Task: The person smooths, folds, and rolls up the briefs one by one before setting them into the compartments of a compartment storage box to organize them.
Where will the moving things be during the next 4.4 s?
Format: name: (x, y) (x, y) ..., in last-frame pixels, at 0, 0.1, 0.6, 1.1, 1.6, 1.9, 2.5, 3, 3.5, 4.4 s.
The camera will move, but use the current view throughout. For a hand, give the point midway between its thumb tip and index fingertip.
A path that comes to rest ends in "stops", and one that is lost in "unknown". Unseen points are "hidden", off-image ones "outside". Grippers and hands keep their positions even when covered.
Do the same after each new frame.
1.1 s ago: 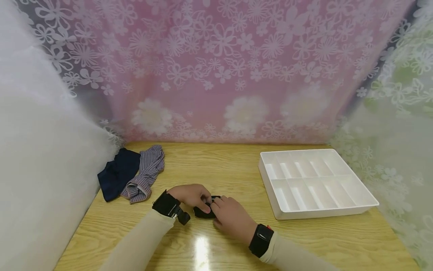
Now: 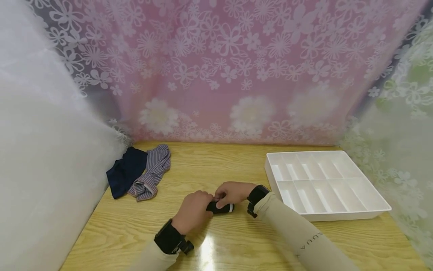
black briefs with white lettering: (220, 206) (219, 205) (209, 200) (217, 195) (231, 183) (276, 157) (271, 163) (273, 166) (275, 169) (275, 169)
gray striped briefs: (152, 172) (152, 172) (152, 172) (152, 172) (152, 172) (152, 172) (152, 172) (152, 172) (152, 172) (161, 167)
left hand: (216, 209) (215, 208) (215, 199) (218, 197) (226, 186) (218, 186) (211, 189) (212, 173) (200, 170) (165, 175)
right hand: (220, 206) (218, 205) (220, 201) (220, 197) (239, 182) (285, 161) (279, 169) (250, 159) (243, 171) (244, 185)

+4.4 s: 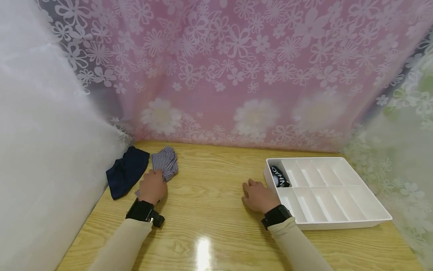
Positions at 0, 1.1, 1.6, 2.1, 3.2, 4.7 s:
gray striped briefs: (162, 169) (216, 199) (208, 203) (212, 220) stops
left hand: (166, 177) (206, 205) (207, 206) (185, 206) (181, 178) (183, 182)
right hand: (246, 191) (214, 218) (215, 209) (240, 208) (255, 180) (244, 192)

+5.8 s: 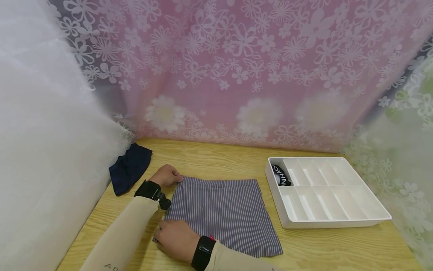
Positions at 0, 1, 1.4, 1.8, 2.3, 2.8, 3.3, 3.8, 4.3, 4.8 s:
gray striped briefs: (218, 215) (218, 215) (218, 215) (217, 215) (225, 207) (241, 218) (243, 221) (235, 217) (215, 209) (214, 209)
left hand: (185, 181) (184, 181) (184, 180) (183, 176) (207, 158) (241, 164) (244, 185) (229, 196) (216, 182) (213, 180)
right hand: (161, 239) (161, 239) (161, 240) (159, 243) (204, 231) (275, 237) (280, 237) (258, 235) (232, 221) (240, 185)

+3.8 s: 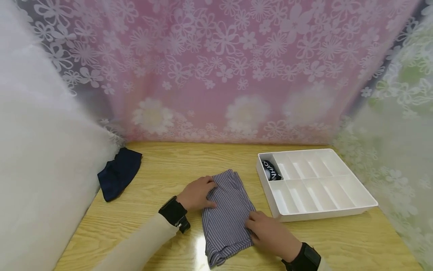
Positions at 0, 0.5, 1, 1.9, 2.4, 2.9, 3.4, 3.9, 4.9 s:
gray striped briefs: (227, 215) (207, 208) (206, 209) (209, 208) (210, 209) (209, 208) (206, 202) (207, 194) (209, 191)
left hand: (220, 194) (207, 182) (204, 180) (186, 220) unknown
right hand: (250, 231) (223, 219) (231, 182) (230, 183) (230, 184) (230, 184) (236, 185) (243, 195) (245, 201)

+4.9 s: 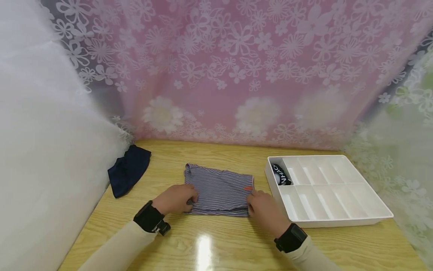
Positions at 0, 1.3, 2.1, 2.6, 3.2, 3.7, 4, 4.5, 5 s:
gray striped briefs: (217, 192) (216, 194) (217, 199) (220, 212) stops
left hand: (196, 205) (188, 205) (187, 212) (194, 195) (199, 188) (201, 192) (201, 192) (201, 194) (200, 197)
right hand: (253, 205) (249, 213) (254, 217) (259, 212) (258, 207) (253, 218) (253, 217) (253, 223) (253, 218)

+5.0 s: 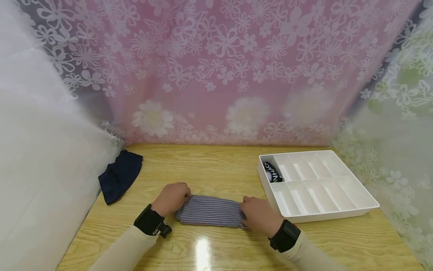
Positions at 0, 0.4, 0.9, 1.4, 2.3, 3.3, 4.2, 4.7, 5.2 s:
gray striped briefs: (212, 212) (213, 208) (220, 209) (221, 205) (221, 200) (222, 195) (220, 192) stops
left hand: (193, 199) (191, 208) (208, 228) (213, 240) (215, 225) (221, 220) (222, 213) (217, 213) (216, 209)
right hand: (246, 216) (245, 192) (226, 181) (229, 234) (229, 233) (233, 218) (226, 212) stops

